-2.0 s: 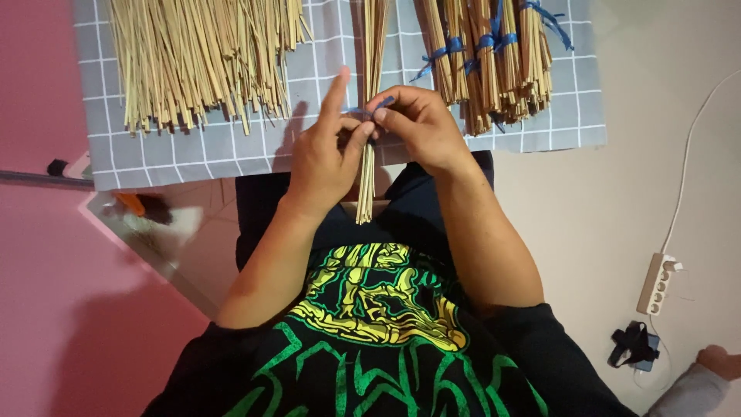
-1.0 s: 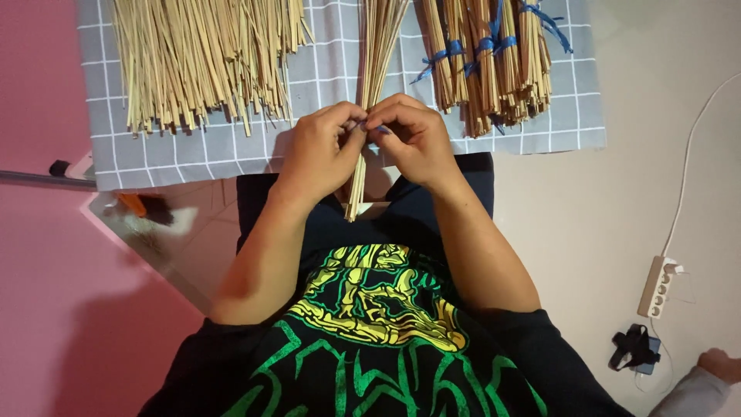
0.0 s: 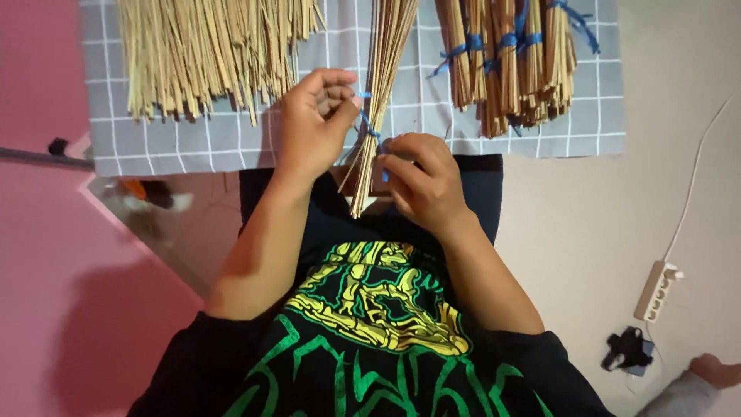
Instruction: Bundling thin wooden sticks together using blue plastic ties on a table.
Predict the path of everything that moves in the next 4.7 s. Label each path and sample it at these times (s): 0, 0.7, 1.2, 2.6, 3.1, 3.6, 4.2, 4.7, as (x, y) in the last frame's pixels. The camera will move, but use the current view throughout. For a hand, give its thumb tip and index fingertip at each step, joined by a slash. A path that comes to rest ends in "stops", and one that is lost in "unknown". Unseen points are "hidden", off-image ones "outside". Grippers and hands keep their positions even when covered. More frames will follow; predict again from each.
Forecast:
bundle of thin wooden sticks: (381, 83) (379, 102) (382, 82) outside outside outside (420, 6) outside
blue plastic tie: (373, 132) (374, 142) (371, 143) (403, 60) (386, 62) (385, 66) (385, 53) (387, 64)
left hand: (358, 99)/(357, 81) (352, 91)/(348, 93) (347, 105)/(344, 92) (378, 95)/(386, 71) (392, 92)/(389, 86) (379, 86)/(370, 49) (406, 71)/(403, 63) (404, 85)/(400, 79)
right hand: (388, 163)/(384, 158) (406, 179)/(390, 179) (412, 179)/(410, 153) (415, 57)/(416, 18) (383, 75)/(387, 40) (387, 78)/(387, 54) (406, 72)/(394, 57) (405, 77)/(399, 74)

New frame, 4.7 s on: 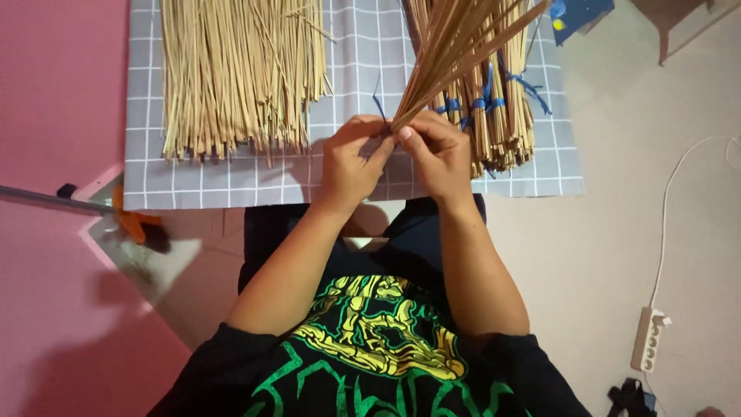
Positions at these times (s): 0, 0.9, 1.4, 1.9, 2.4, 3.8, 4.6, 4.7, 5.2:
bundle of thin wooden sticks: (438, 64) (428, 78) (450, 54) (530, 13) (513, 2) (478, 13) stops
blue plastic tie: (386, 118) (398, 116) (407, 119) (534, 45) (504, 48) (469, 68) stops
left hand: (398, 134)/(396, 129) (384, 142)/(386, 131) (388, 154)/(388, 145) (371, 143)/(376, 133) (382, 154)/(380, 146) (254, 59)/(246, 51) (199, 43)/(188, 37) (189, 36)/(167, 30) (210, 84)/(197, 86)
right hand: (399, 128)/(395, 126) (406, 117)/(406, 103) (399, 138)/(398, 109) (527, 55)/(525, 35) (507, 56)/(507, 32) (382, 145)/(385, 121) (381, 145)/(383, 125) stops

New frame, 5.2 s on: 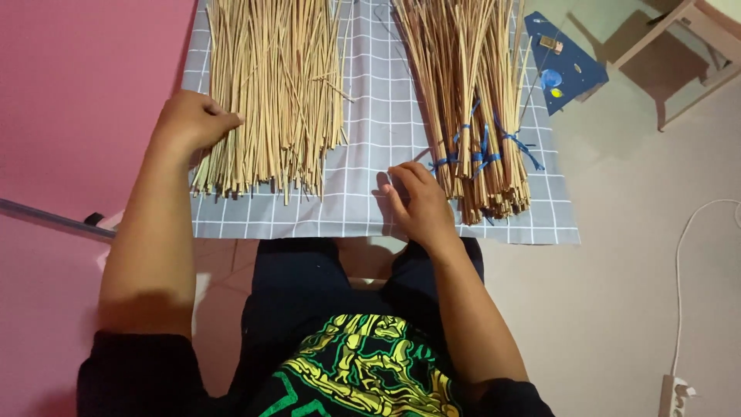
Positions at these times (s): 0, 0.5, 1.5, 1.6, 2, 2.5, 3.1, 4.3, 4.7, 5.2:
small bunch of thin sticks: (215, 93) (215, 81) (209, 52) (214, 48) (298, 67) (390, 86) (404, 111) (434, 115) (458, 122) (387, 107)
left hand: (241, 129)/(230, 130) (212, 103)/(212, 101) (203, 78)/(205, 79) (206, 75)/(210, 71) (306, 115)/(314, 110) (386, 144)/(390, 140) (396, 169)/(397, 166) (398, 172)/(399, 169) (400, 175)/(403, 172) (386, 165)/(386, 175)
right hand: (386, 187)/(389, 171) (385, 186)/(388, 172) (385, 186)/(388, 172) (384, 187)/(387, 172) (386, 186)/(387, 173) (388, 189)/(383, 173) (389, 190)/(388, 185) (395, 183)/(390, 180) (394, 186)/(389, 187) (390, 187)/(391, 190)

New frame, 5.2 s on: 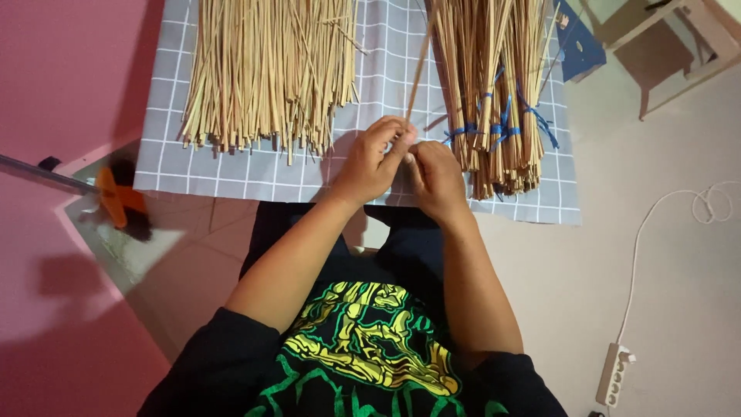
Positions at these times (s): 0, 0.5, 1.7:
small bunch of thin sticks: (419, 67) (308, 58) (266, 109)
left hand: (412, 132)/(409, 143) (334, 122)/(350, 137) (352, 120)/(364, 138)
right hand: (407, 157)/(408, 160) (355, 85)/(369, 86) (403, 74)/(396, 76)

